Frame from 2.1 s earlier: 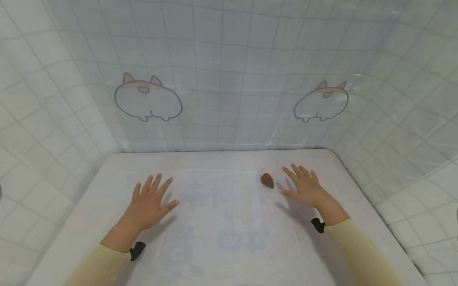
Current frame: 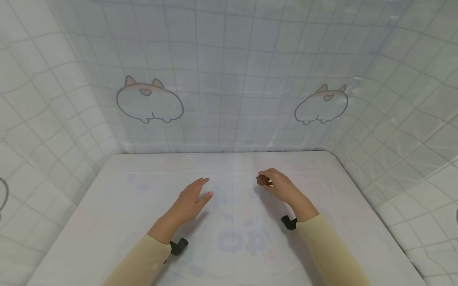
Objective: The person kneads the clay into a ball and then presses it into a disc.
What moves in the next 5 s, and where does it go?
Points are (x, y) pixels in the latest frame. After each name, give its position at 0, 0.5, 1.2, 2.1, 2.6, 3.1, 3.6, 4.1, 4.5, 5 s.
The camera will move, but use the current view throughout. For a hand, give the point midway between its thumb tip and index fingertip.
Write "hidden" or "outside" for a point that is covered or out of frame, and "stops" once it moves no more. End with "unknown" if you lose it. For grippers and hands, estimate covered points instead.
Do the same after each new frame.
brown lump of clay: (263, 180) (256, 178) (238, 183) (222, 195) (222, 197) (226, 201) (223, 199) (235, 204) (239, 200) (241, 197)
left hand: (203, 187) (211, 183) (214, 175) (210, 176) (211, 174) (209, 173) (200, 163) (225, 169) (228, 176) (223, 177)
right hand: (256, 182) (248, 180) (230, 184) (214, 199) (220, 185) (221, 165) (222, 179) (235, 177) (242, 161) (240, 157)

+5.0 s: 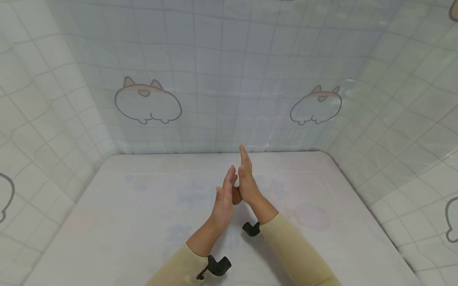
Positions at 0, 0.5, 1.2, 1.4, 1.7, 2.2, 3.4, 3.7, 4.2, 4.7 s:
left hand: (219, 175) (218, 169) (220, 167) (224, 173) (227, 178) (220, 181) (217, 167) (213, 167) (225, 178) (215, 175)
right hand: (235, 156) (231, 165) (232, 179) (233, 176) (235, 166) (234, 162) (234, 179) (234, 183) (238, 168) (231, 164)

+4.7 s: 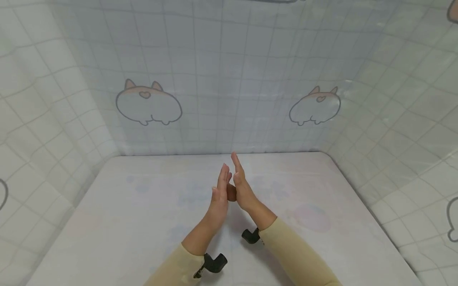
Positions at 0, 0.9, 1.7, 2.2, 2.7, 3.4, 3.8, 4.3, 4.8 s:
brown lump of clay: (232, 193) (224, 191) (231, 189) (224, 188) (230, 189) (236, 191) (227, 189) (222, 189) (232, 190)
left hand: (213, 174) (207, 163) (217, 172) (208, 164) (216, 168) (221, 176) (204, 164) (202, 156) (219, 168)
right hand: (229, 164) (224, 177) (229, 162) (224, 175) (236, 169) (236, 164) (225, 172) (217, 186) (232, 172)

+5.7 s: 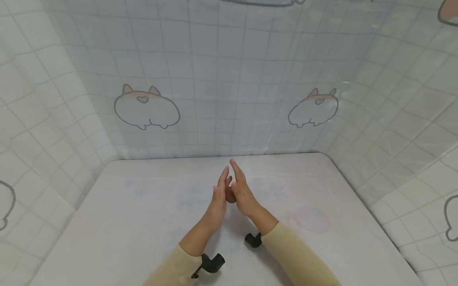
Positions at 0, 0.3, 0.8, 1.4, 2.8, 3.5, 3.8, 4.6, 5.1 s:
brown lump of clay: (230, 195) (225, 193) (224, 196) (234, 194) (220, 191) (231, 195) (232, 195) (224, 193) (228, 198)
left hand: (215, 175) (206, 167) (207, 165) (221, 179) (201, 160) (220, 175) (221, 177) (204, 164) (213, 170)
right hand: (227, 172) (221, 179) (225, 187) (234, 166) (216, 185) (228, 172) (228, 169) (220, 187) (225, 187)

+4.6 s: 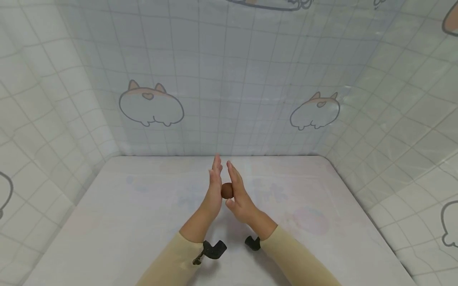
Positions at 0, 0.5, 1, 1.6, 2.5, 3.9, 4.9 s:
brown lump of clay: (227, 191) (230, 195) (239, 195) (232, 194) (225, 196) (229, 194) (234, 197)
left hand: (207, 160) (216, 168) (227, 181) (217, 169) (211, 164) (210, 169) (221, 175)
right hand: (223, 184) (228, 184) (240, 164) (226, 171) (222, 186) (225, 172) (235, 170)

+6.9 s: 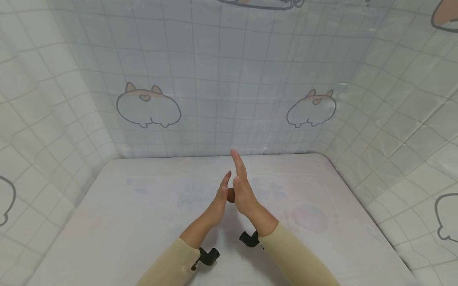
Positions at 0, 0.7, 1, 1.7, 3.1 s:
brown lump of clay: (231, 195) (225, 195) (221, 193) (231, 195) (221, 196)
left hand: (220, 177) (202, 170) (199, 162) (218, 174) (202, 164)
right hand: (229, 165) (222, 172) (220, 182) (234, 174) (218, 193)

